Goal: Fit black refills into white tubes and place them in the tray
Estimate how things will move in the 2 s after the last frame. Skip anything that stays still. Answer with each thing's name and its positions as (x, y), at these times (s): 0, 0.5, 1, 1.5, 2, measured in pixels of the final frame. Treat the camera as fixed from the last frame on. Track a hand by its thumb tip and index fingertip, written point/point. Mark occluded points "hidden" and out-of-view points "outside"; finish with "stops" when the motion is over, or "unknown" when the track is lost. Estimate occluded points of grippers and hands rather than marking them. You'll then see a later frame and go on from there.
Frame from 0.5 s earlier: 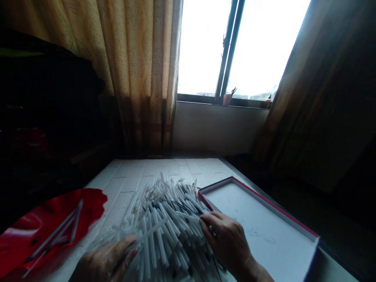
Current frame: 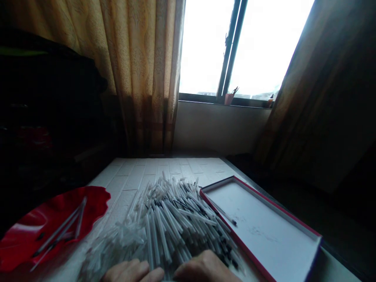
translucent white tube: hidden (185, 250) (188, 222) hidden hidden
right hand: outside (192, 255)/(194, 266) (198, 230)/(190, 222) (179, 215)/(178, 217) (234, 211)/(231, 210)

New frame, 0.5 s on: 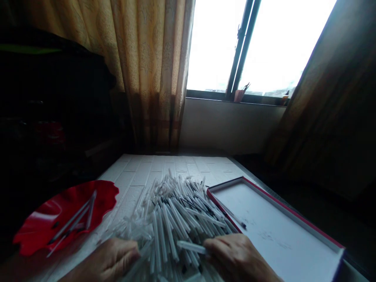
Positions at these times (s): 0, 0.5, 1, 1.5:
translucent white tube: (194, 248) (196, 220) hidden hidden
left hand: (143, 249)/(128, 273) (139, 240)/(146, 230) (137, 236)/(144, 225) (137, 237)/(143, 224)
right hand: (201, 254)/(202, 264) (207, 229)/(198, 220) (187, 213)/(185, 214) (244, 212)/(241, 210)

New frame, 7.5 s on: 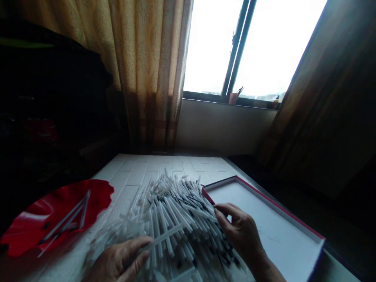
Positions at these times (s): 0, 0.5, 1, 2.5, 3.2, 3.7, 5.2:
right hand: (216, 209)/(212, 209) outside (196, 257)/(193, 259) (264, 270)/(253, 267) (270, 281)/(262, 277) (196, 234)/(200, 208) (264, 235)/(257, 241)

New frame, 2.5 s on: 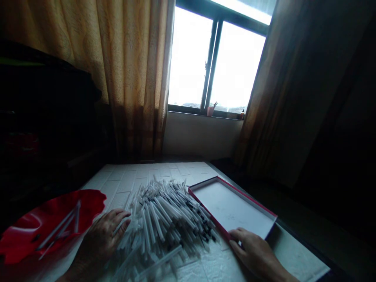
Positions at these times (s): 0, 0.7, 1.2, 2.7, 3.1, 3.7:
left hand: (127, 221)/(130, 216) (127, 221)/(130, 215) (139, 236)/(136, 213) unknown
right hand: (233, 240)/(226, 241) (235, 245)/(231, 245) (183, 222)/(185, 202) (234, 217)/(230, 223) (232, 206)/(227, 210) (188, 209)/(184, 203)

